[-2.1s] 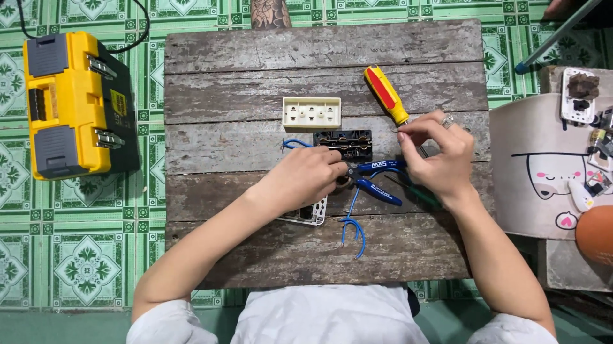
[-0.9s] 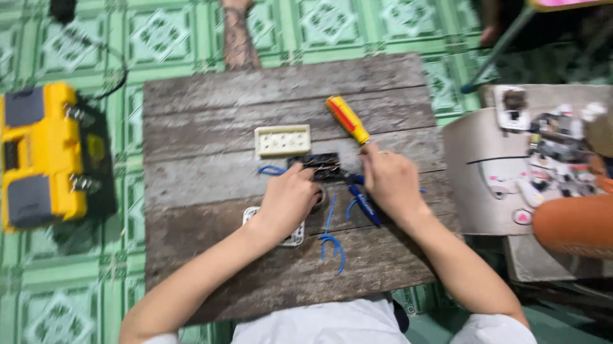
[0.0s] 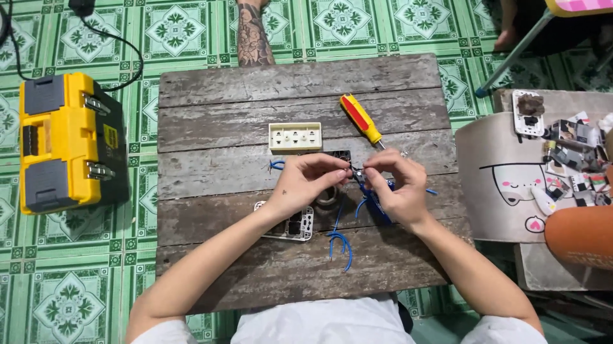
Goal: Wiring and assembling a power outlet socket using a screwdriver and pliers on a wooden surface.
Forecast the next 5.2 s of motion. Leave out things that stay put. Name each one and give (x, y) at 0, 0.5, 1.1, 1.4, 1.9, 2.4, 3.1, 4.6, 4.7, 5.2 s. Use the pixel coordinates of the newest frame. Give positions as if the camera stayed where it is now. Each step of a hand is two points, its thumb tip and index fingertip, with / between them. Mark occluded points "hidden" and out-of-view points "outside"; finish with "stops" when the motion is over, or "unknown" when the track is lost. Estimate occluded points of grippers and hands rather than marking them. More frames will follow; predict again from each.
left hand: (343, 174)/(346, 164) (346, 175)/(351, 165) (346, 179)/(348, 173) (345, 177)/(345, 172) (344, 176)/(348, 168) (345, 181)/(346, 173) (348, 183)/(347, 178) (351, 191)/(351, 181) (352, 189)/(352, 181) (350, 190)/(346, 184)
right hand: (366, 167)/(362, 167) (360, 173)/(355, 169) (354, 177)/(349, 175) (352, 176)/(347, 176) (353, 176)/(348, 173) (350, 178)/(348, 176) (352, 181)/(352, 180) (355, 186)/(357, 186) stops

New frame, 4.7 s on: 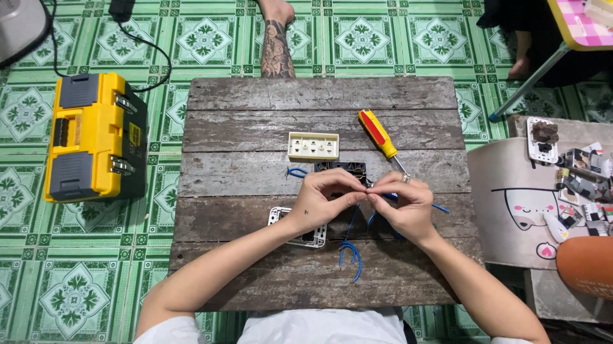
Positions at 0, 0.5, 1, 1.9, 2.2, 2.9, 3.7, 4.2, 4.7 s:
left hand: (365, 196)/(366, 188) (364, 197)/(360, 192) (361, 197)/(356, 192) (357, 182)/(367, 168) (355, 177)/(362, 170) (355, 176)/(351, 166) (354, 178)/(357, 171) (368, 188)/(365, 187) (368, 193)/(364, 188)
right hand: (368, 194)/(369, 194) (366, 196)/(366, 196) (367, 205)/(362, 198) (365, 203)/(366, 168) (360, 206)/(362, 169) (358, 210)/(357, 171) (367, 190)/(363, 179) (365, 186)/(369, 180) (369, 189)/(369, 190)

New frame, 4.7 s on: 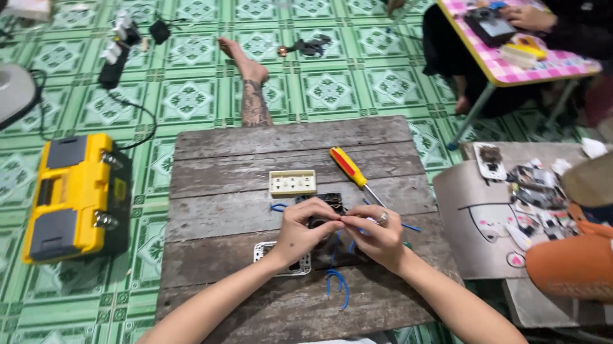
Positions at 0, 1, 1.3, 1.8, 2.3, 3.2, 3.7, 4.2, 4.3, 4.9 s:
left hand: (343, 224)/(339, 219) (334, 212)/(334, 198) (330, 212)/(337, 202) (335, 212)/(338, 206) (296, 196)/(293, 192) (321, 214)/(321, 214) (326, 211)/(322, 212) (315, 209)/(319, 207) (319, 208)/(320, 207) (320, 206)/(322, 199)

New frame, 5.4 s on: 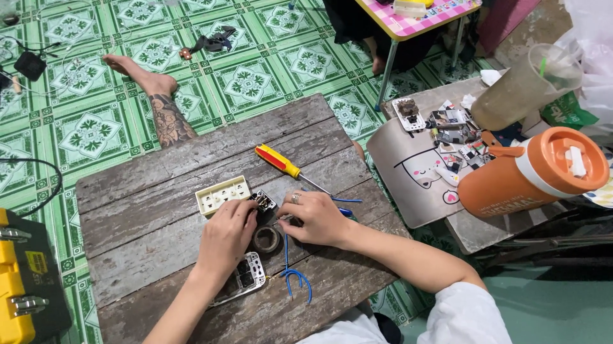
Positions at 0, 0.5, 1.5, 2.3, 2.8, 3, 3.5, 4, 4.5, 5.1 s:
black socket base with brass contacts: (257, 205) (246, 200) (253, 208) (255, 204) (252, 205) (214, 202) (190, 231) (190, 234) (194, 231) (198, 230)
blue-handled cutting pliers: (313, 230) (313, 230) (313, 230) (313, 230) (313, 230) (313, 230) (313, 230) (313, 230) (313, 230) (309, 209)
left hand: (253, 211)/(255, 205) (235, 197)/(231, 190) (244, 205)/(237, 199) (255, 204)/(248, 198) (252, 206)/(244, 199) (216, 199)/(208, 189) (185, 231)/(178, 226) (189, 231)/(183, 233) (194, 231)/(186, 234) (196, 229)/(188, 232)
right hand: (281, 219)/(284, 217) (281, 230)/(279, 228) (278, 237)/(276, 232) (292, 220)/(289, 218) (289, 225)/(288, 222) (291, 219)/(293, 214) (313, 194)/(315, 189) (295, 205)/(300, 208) (298, 230)/(295, 226) (309, 236)/(303, 233)

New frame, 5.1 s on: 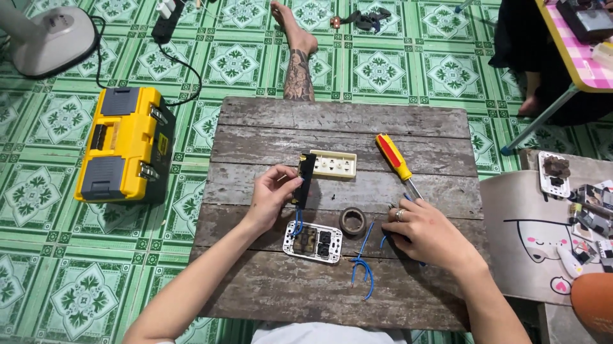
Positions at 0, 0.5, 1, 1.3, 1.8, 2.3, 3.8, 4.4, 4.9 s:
blue-handled cutting pliers: (406, 212) (412, 220) (407, 220) (405, 222) (401, 221) (395, 227) (402, 221) stops
small green screwdriver: hidden hidden (390, 228) (388, 229) (387, 230) (381, 234) (382, 242) stops
short curved blue wire: (383, 240) (384, 231) (387, 241) (384, 240) (383, 242) hidden (408, 239) stops
right hand: (393, 236)/(389, 230) (396, 228)/(392, 221) (406, 211)/(405, 206) (401, 217)/(402, 214) (398, 217)/(398, 217) (394, 202)/(391, 201) (446, 215)/(443, 208) (442, 219)/(440, 213) (437, 220)/(439, 218)

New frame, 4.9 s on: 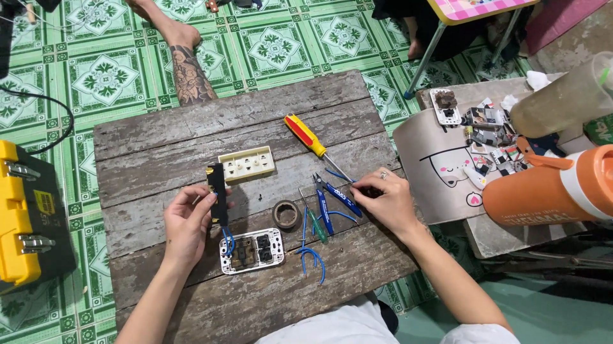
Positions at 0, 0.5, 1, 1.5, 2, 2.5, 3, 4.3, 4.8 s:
black socket base with brass contacts: (217, 195) (218, 195) (218, 196) (220, 195) (220, 195) (217, 197) (227, 197) (248, 226) (237, 222)
yellow and red screwdriver: (313, 143) (313, 143) (313, 143) (313, 143) (313, 143) (302, 137) (326, 113) (329, 213) (332, 222)
left hand: (213, 197)/(207, 196) (213, 197)/(207, 196) (215, 198)/(210, 197) (215, 197)/(209, 196) (217, 195)/(209, 187) (217, 200)/(200, 176) (224, 202)/(211, 176) (249, 235)/(237, 206) (238, 228)/(220, 201)
right hand: (355, 190)/(355, 188) (358, 181)/(353, 175) (359, 178)/(354, 174) (357, 179)/(354, 174) (356, 165)/(356, 156) (301, 150)/(297, 121) (325, 121)/(346, 51) (324, 234)/(332, 184) (317, 228)/(372, 232)

